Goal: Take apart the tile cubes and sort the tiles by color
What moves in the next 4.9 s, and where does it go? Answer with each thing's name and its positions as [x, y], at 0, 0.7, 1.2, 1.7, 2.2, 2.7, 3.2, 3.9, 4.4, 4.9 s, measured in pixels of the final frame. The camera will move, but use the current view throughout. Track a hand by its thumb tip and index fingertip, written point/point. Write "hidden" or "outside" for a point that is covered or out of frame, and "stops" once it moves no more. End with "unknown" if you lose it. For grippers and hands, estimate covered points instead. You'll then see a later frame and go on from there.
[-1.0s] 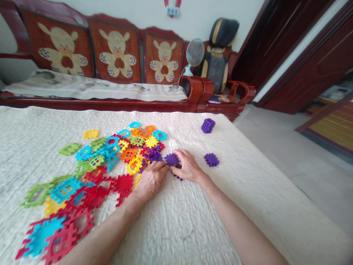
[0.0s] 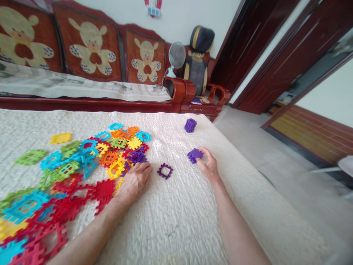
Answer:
solid purple square tile: hidden hidden hidden hidden hidden [139, 160] [139, 160] [139, 160] [140, 160] [153, 158]
left hand: [148, 172]/[154, 170] [149, 173]/[154, 170] [149, 172]/[154, 170] [148, 173]/[154, 171] [147, 174]/[152, 176] [153, 173]/[155, 176] [155, 189]/[159, 188] [142, 177]/[150, 174] [127, 170]/[131, 163] [132, 170]/[133, 161]
right hand: [198, 159]/[198, 149] [197, 159]/[198, 149] [195, 164]/[195, 151] [193, 159]/[198, 149] [190, 161]/[195, 148] [190, 159]/[195, 148] [189, 159]/[194, 147] [159, 163]/[156, 160] [134, 166]/[143, 155] [152, 165]/[151, 151]

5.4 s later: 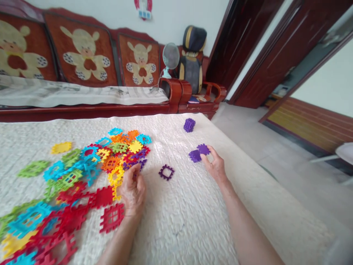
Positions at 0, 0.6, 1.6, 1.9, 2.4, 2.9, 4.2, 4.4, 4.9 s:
solid purple square tile: [203, 149] [197, 154] stops
purple triangle tile: hidden hidden [140, 153] [140, 153] [138, 158] [156, 146] [162, 153] [163, 153] [167, 145]
red square frame tile: hidden hidden hidden hidden [136, 158] [151, 154] stops
left hand: [139, 173]/[138, 166] [140, 173]/[140, 167] [138, 174]/[142, 167] [141, 175]/[145, 171] [135, 172]/[139, 167] [138, 171]/[140, 167] stops
right hand: [202, 154]/[205, 145] [195, 159]/[200, 148] [187, 163]/[184, 157] [169, 172]/[167, 164] [145, 157]/[136, 154] [163, 147]/[158, 145] [163, 160]/[158, 147] [165, 161]/[160, 148] [167, 152]/[168, 140]

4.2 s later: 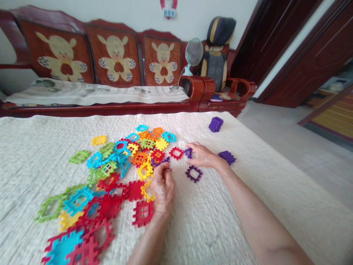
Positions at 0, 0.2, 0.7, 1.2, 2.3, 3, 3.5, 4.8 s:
purple triangle tile: [189, 153] [189, 153] [195, 144] [231, 154] [227, 156] stops
purple triangle tile: [165, 160] [165, 160] [165, 160] [165, 160] [165, 160] [165, 160] [166, 165] [189, 155]
left hand: [167, 170]/[168, 165] [167, 170]/[168, 165] [168, 170]/[169, 166] [168, 170]/[169, 165] [169, 171]/[169, 166] [169, 175]/[174, 170] [156, 167]/[156, 161] [165, 170]/[163, 160]
right hand: [189, 161]/[183, 147] [190, 161]/[185, 147] [194, 152]/[195, 139] [228, 159]/[234, 148] [225, 159]/[230, 151] [211, 164]/[207, 157] [167, 167]/[161, 164] [182, 157]/[189, 153]

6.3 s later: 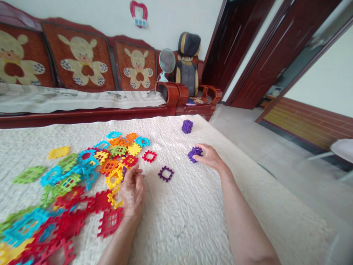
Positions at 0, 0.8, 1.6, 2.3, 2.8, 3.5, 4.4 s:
purple triangle tile: [125, 171] [125, 171] [125, 171] [125, 171] [125, 171] [147, 168] [151, 172]
left hand: [139, 174]/[138, 166] [140, 174]/[138, 166] [140, 174]/[139, 166] [140, 174]/[139, 167] [108, 171]/[107, 164] [117, 171]/[119, 162] [124, 172]/[130, 165]
right hand: [194, 156]/[193, 147] [191, 158]/[192, 146] [190, 155]/[191, 147] [189, 158]/[191, 144] [155, 168]/[148, 164] [147, 173]/[149, 167] [150, 182]/[150, 166]

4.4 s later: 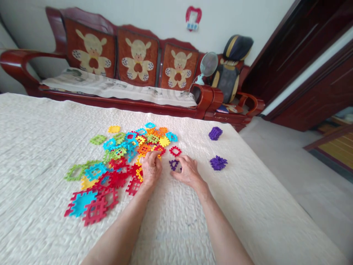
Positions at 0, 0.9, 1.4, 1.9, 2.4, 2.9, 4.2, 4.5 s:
purple triangle tile: [174, 165] [220, 160] stops
left hand: [155, 158]/[160, 154] [155, 157]/[159, 155] [156, 158]/[159, 155] [142, 155]/[146, 149] [141, 154]/[143, 148] [141, 153]/[141, 147] [133, 151]/[130, 145] [134, 150]/[131, 145]
right hand: [172, 172]/[174, 160] [219, 162]/[224, 157] [220, 161]/[228, 156] [175, 152]/[169, 149] [153, 151]/[150, 146] [154, 146]/[152, 147] [156, 142]/[152, 142] [155, 144]/[158, 142]

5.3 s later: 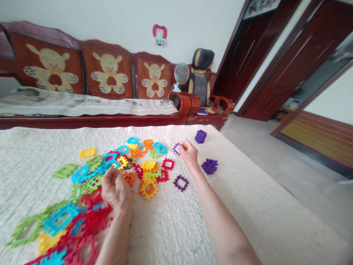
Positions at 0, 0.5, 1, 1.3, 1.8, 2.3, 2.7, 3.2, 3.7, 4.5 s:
purple square frame tile: [178, 149] [179, 162] stops
purple window tile: hidden hidden hidden hidden [129, 167] [124, 166] [152, 155] [178, 160] stops
left hand: [119, 172]/[113, 169] [120, 174]/[114, 168] [117, 176]/[113, 169] [114, 177]/[110, 170] [115, 177]/[111, 169] [115, 177]/[111, 169] [127, 176]/[131, 166] [145, 178]/[152, 172] [144, 178]/[149, 173] [144, 177]/[149, 173]
right hand: [179, 146]/[178, 145] [187, 155]/[183, 150] [175, 157]/[173, 154] [130, 167]/[126, 164] [132, 166]/[129, 167] [128, 168]/[127, 169] [156, 157]/[153, 156] [182, 171]/[179, 167] [179, 171]/[179, 160] [180, 169]/[184, 156]

